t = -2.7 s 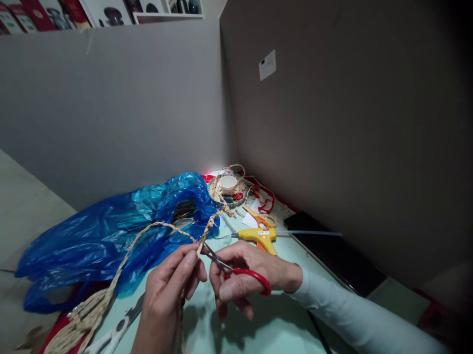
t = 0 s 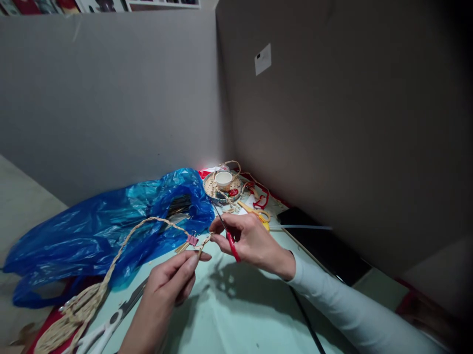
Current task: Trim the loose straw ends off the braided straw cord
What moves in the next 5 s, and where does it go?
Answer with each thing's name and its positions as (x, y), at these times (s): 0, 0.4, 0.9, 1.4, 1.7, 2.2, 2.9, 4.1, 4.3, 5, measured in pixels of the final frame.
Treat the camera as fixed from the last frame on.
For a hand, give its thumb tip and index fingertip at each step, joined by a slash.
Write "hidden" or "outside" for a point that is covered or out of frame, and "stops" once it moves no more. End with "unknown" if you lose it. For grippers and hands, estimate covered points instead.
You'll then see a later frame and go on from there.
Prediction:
red-handled scissors: (228, 237) (230, 241) (226, 274) (229, 270) (230, 266) (229, 262) (233, 272) (228, 272) stops
braided straw cord: (202, 245) (201, 253) (189, 246) (194, 251) (196, 252) (198, 258) (187, 254) (191, 263) stops
left hand: (202, 254)/(208, 257) (203, 256)/(206, 258) (191, 254)/(194, 244) (196, 257)/(202, 244) (198, 259)/(203, 244) (205, 267)/(205, 272) (192, 260)/(194, 248) (200, 267)/(199, 253) (198, 267)/(201, 254) (197, 270)/(199, 258)
right hand: (214, 239)/(212, 238) (207, 247)/(208, 242) (211, 316)/(225, 287) (219, 306)/(221, 288) (220, 293)/(218, 289) (220, 268)/(221, 292) (223, 310)/(227, 304) (217, 292)/(219, 308) (212, 290)/(219, 305) (213, 308)/(222, 307)

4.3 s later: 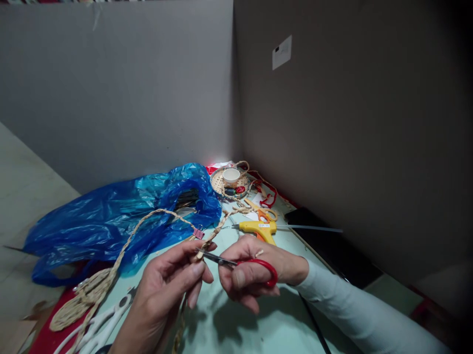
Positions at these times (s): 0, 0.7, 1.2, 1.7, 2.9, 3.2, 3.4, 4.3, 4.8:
red-handled scissors: (238, 265) (236, 267) (246, 232) (249, 228) (248, 228) (254, 224) (254, 222) (238, 274) (241, 272)
braided straw cord: (200, 254) (202, 255) (211, 251) (210, 251) (219, 249) (217, 248) (213, 247) (201, 247) (204, 250)
left hand: (211, 258)/(212, 246) (209, 261)/(210, 250) (206, 251)/(212, 260) (198, 244)/(202, 248) (214, 257)/(217, 261) (216, 256)/(218, 261) (211, 254)/(214, 263) (201, 253)/(202, 254) (206, 255)/(207, 254)
right hand: (224, 281)/(229, 296) (225, 298)/(232, 299) (226, 241)/(218, 228) (223, 239)/(230, 231) (223, 231)/(227, 227) (227, 227)/(232, 224) (230, 224)/(233, 221) (219, 311)/(229, 300) (229, 310)/(228, 298)

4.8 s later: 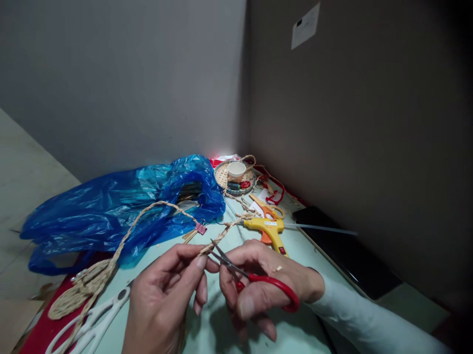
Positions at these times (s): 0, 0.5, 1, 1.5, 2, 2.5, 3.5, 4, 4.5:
red-handled scissors: (249, 277) (242, 270) (235, 277) (251, 228) (284, 192) (289, 179) (263, 193) (256, 199) (279, 183)
braided straw cord: (208, 250) (207, 246) (205, 246) (221, 247) (257, 252) (260, 255) (242, 337) (226, 315) outside
left hand: (210, 255)/(211, 254) (207, 255)/(205, 244) (204, 253)/(202, 246) (217, 254)/(218, 245) (205, 255)/(206, 242) (251, 347)/(261, 299) outside (166, 332)/(167, 287) outside
right hand: (237, 323)/(234, 304) (235, 286)/(223, 303) (220, 313)/(223, 305) (228, 231)/(230, 220) (264, 186)/(265, 188) (266, 174)/(265, 179) (223, 185)/(235, 192) (226, 195)/(235, 200) (235, 176)/(243, 182)

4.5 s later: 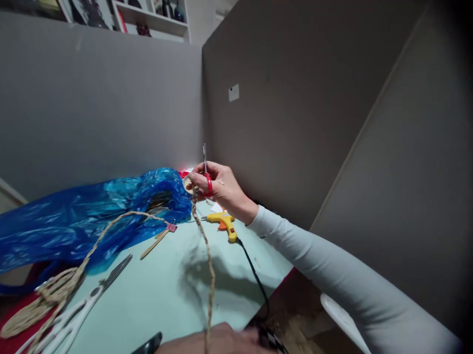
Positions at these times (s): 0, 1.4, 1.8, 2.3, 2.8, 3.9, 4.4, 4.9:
red-handled scissors: (208, 175) (210, 189) (197, 201) (203, 199) (199, 203) (204, 196) (207, 193) (209, 190)
braided straw cord: (206, 245) (185, 221) (150, 210) (159, 220) (153, 221) (181, 214) stops
left hand: (259, 353)/(275, 344) (182, 241)/(193, 239) (149, 216)/(146, 204) unknown
right hand: (185, 170)/(194, 177) (192, 187)/(194, 192) (176, 200)/(179, 200) (187, 198)/(193, 197) (182, 205)/(189, 206) (187, 200)/(192, 197) (191, 197)/(197, 193) (193, 191)/(198, 188)

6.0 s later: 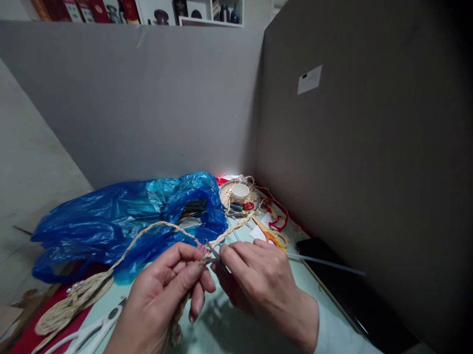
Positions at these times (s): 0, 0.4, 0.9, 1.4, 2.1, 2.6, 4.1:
red-handled scissors: (220, 262) (215, 261) (217, 263) (258, 242) (251, 247) (239, 288) (229, 289)
braided straw cord: (210, 248) (211, 248) (211, 250) (220, 254) (214, 253) (203, 248) (208, 252)
left hand: (210, 254)/(209, 264) (211, 262)/(210, 273) (214, 262)/(212, 276) (218, 265)/(213, 272) (217, 258)/(217, 266) (205, 256)/(204, 264) (209, 256)/(205, 255)
right hand: (219, 262)/(223, 265) (222, 262)/(223, 266) (221, 266)/(222, 269) (230, 237)/(240, 235) (226, 250)/(241, 238) (219, 331)/(225, 300) (201, 310)/(216, 308)

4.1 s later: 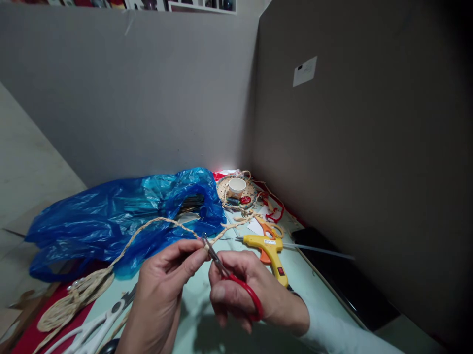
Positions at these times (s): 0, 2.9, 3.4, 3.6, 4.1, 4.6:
red-handled scissors: (230, 277) (259, 236) (255, 247) (258, 240) (254, 279) (254, 277)
braided straw cord: (208, 244) (224, 265) (226, 259) (224, 247) (213, 242) (214, 244)
right hand: (204, 298)/(217, 296) (234, 244)/(233, 235) (227, 259)/(227, 238) (232, 251)/(231, 216) (239, 324)/(248, 298) (237, 319)/(245, 297)

